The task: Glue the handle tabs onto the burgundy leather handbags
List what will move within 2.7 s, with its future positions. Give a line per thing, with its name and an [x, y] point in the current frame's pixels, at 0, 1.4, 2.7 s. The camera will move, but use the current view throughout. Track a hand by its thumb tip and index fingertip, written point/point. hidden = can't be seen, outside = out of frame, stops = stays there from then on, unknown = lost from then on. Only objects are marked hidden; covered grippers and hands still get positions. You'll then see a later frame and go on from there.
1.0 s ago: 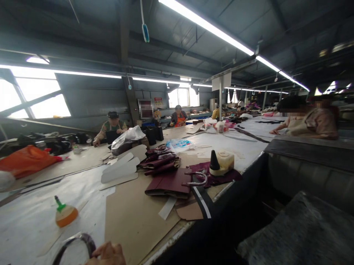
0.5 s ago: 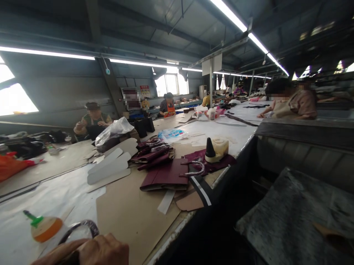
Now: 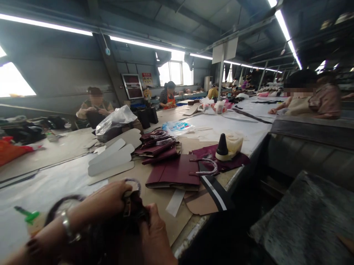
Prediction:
burgundy handbag with gold clasp: [111, 239] [147, 218] [145, 232]
burgundy handbag with wrapped handles: [176, 173] [157, 145] [135, 157]
tan and black striped panel: [209, 197] [209, 197] [197, 194]
right hand: [142, 224]/[141, 215] [178, 135]/[176, 132] [218, 191]/[219, 193]

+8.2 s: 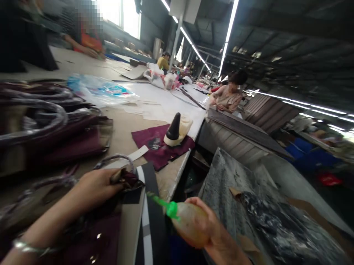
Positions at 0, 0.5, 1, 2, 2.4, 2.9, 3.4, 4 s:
burgundy handbag with gold clasp: [91, 232] outside outside outside outside outside outside outside
glue bottle with green nozzle: [191, 224] [187, 207] [185, 193] [182, 189] [184, 190] [184, 192] [186, 220] [184, 205]

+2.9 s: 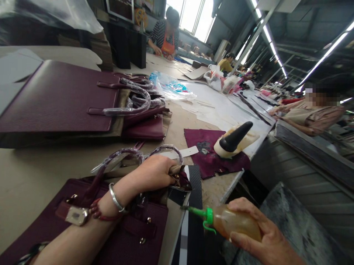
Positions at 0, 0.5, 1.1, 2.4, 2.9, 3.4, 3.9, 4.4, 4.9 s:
burgundy handbag with gold clasp: [116, 227] [107, 239] [108, 238] [102, 264] outside hidden hidden hidden hidden
glue bottle with green nozzle: [233, 224] outside [232, 243] outside outside outside outside outside outside
left hand: [171, 180]/[171, 181] [172, 179]/[168, 180] [173, 179]/[168, 180] [173, 180]/[169, 180] [165, 175]/[158, 175] [150, 179]/[148, 180] unknown
right hand: [231, 233]/[229, 214] outside/[228, 239] [231, 262]/[227, 236] outside outside outside outside outside outside

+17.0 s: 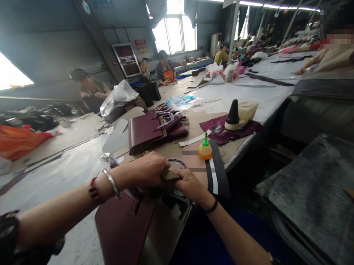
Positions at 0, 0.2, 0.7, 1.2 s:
burgundy handbag with gold clasp: [138, 221] [141, 219] [153, 202] [165, 186]
left hand: [166, 180]/[164, 175] [168, 176]/[168, 178] [175, 177]/[177, 179] [166, 172]/[168, 176]
right hand: [169, 182]/[166, 184] [173, 181]/[173, 180] [180, 182]/[179, 177] [206, 159]/[211, 149]

